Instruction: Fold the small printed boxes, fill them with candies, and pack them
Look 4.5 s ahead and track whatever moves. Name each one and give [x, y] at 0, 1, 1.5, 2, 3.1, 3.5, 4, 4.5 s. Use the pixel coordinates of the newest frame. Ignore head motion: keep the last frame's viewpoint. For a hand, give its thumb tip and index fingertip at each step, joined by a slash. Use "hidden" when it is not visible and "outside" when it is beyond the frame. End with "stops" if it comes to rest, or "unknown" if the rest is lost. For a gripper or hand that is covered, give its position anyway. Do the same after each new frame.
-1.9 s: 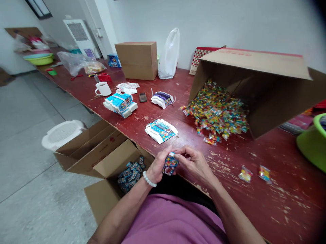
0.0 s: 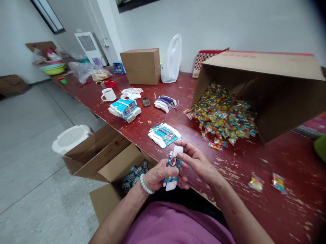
small blue printed box: [173, 169] [183, 166] [180, 173] [177, 173] [183, 158] [174, 163] [182, 171] [181, 169]
colorful wrapped candy: [215, 146] [215, 146] [215, 146] [215, 146] [213, 145] [213, 144] [190, 155] [184, 158]
left hand: [178, 172]/[185, 171] [186, 164]/[180, 149] [182, 160]/[176, 152] [175, 152]/[186, 157] [189, 157]/[185, 151] [176, 165]/[173, 156] [184, 178]/[183, 165] [186, 177]/[186, 161]

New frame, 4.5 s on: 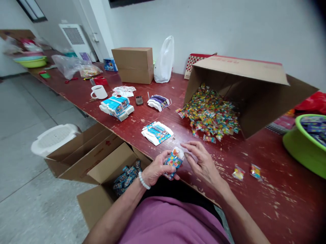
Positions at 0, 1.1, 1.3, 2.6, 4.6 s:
small blue printed box: [174, 162] [172, 167] [172, 167] [173, 169] hidden
left hand: [178, 170]/[178, 156] [172, 148]/[181, 151] [174, 150]/[181, 150] [175, 153]/[182, 158] unknown
right hand: [186, 155]/[179, 148] [180, 156]/[177, 157] [179, 156]/[177, 158] [175, 158]/[178, 161] [162, 136]/[170, 131]

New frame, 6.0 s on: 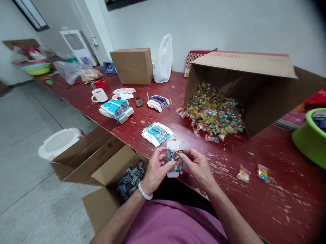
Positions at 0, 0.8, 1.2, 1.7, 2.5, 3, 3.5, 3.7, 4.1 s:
small blue printed box: [174, 160] [173, 170] [173, 170] [171, 167] [171, 168] [172, 163] [163, 163] [162, 165] [170, 165]
colorful wrapped candy: [211, 138] [211, 138] [211, 138] [211, 138] [211, 138] [211, 138] [207, 139] [203, 140] [183, 156]
left hand: [177, 162]/[172, 151] [175, 159]/[171, 157] [175, 158]/[170, 153] [168, 151]/[180, 158] [169, 152]/[179, 154] [180, 164]/[177, 159] [167, 161]/[161, 153] [164, 164]/[158, 156] [174, 167]/[172, 159]
right hand: [179, 154]/[179, 153] [178, 154]/[177, 157] [178, 154]/[178, 155] [177, 157]/[177, 162] [177, 161]/[174, 165] [211, 137]/[214, 136] [208, 138]/[212, 139] [204, 137]/[207, 141] [188, 152]/[190, 155]

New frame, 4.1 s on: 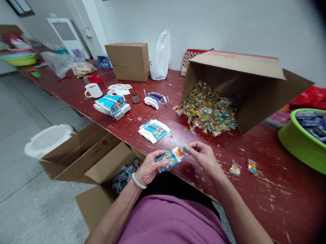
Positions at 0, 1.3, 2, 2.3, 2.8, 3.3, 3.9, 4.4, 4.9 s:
small blue printed box: [168, 161] [168, 165] [169, 164] [166, 165] [156, 160] hidden hidden hidden hidden
small blue printed box: hidden hidden hidden hidden [154, 130] [156, 130] [161, 171] [167, 163] [172, 155]
left hand: [171, 162]/[169, 154] [170, 151]/[175, 153] [165, 144]/[178, 147] [168, 149]/[175, 149] [157, 144]/[162, 147] [130, 158]/[127, 153] [163, 174]/[175, 173] [178, 169]/[177, 169] [178, 160]/[173, 148]
right hand: [185, 147]/[187, 151] [173, 156]/[174, 148] [171, 154]/[173, 155] [170, 160]/[168, 158] [156, 170]/[154, 147] [159, 134]/[167, 128] [168, 152]/[168, 150] [171, 160]/[167, 156] [176, 150]/[175, 149]

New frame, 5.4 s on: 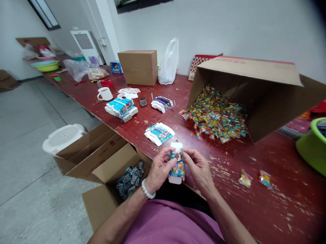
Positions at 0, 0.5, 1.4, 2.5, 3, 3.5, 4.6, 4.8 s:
small blue printed box: [177, 165] [175, 171] [179, 168] [177, 167] [169, 158] [173, 156] [172, 162] [173, 162]
colorful wrapped candy: hidden hidden [199, 133] [199, 133] [199, 134] [185, 153] hidden hidden
left hand: [179, 160]/[176, 151] [177, 158]/[171, 152] [178, 152]/[190, 156] [180, 149]/[183, 148] [173, 157]/[168, 149] [173, 158]/[166, 153] [172, 149]/[177, 152] [173, 149]/[179, 151]
right hand: [183, 154]/[182, 152] [181, 157]/[181, 158] [183, 157]/[184, 161] [183, 155]/[178, 152] [199, 136]/[197, 134] [189, 152]/[187, 151] [184, 158]/[181, 157] [184, 157]/[182, 151]

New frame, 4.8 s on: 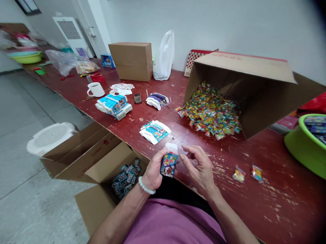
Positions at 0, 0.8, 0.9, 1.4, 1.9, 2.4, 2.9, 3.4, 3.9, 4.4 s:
small blue printed box: [169, 163] [172, 167] [172, 167] [172, 168] [171, 170] [168, 168] [159, 164] hidden hidden hidden
small blue printed box: hidden hidden hidden hidden hidden hidden [155, 130] [157, 130] [159, 144] [166, 161]
left hand: [169, 148]/[175, 150] [172, 151]/[176, 153] [172, 151]/[177, 152] [171, 149]/[180, 150] [173, 151]/[180, 152] [171, 153]/[178, 152] [158, 149]/[163, 149] [123, 161]/[121, 158] [147, 146]/[149, 142] [170, 165]/[176, 167]
right hand: [181, 157]/[178, 151] [179, 158]/[178, 159] [179, 156]/[180, 154] [176, 158]/[177, 159] [177, 160]/[176, 161] [173, 163]/[173, 161] [159, 173]/[156, 151] [160, 135]/[169, 129] [170, 136]/[171, 136] [171, 148]/[169, 141]

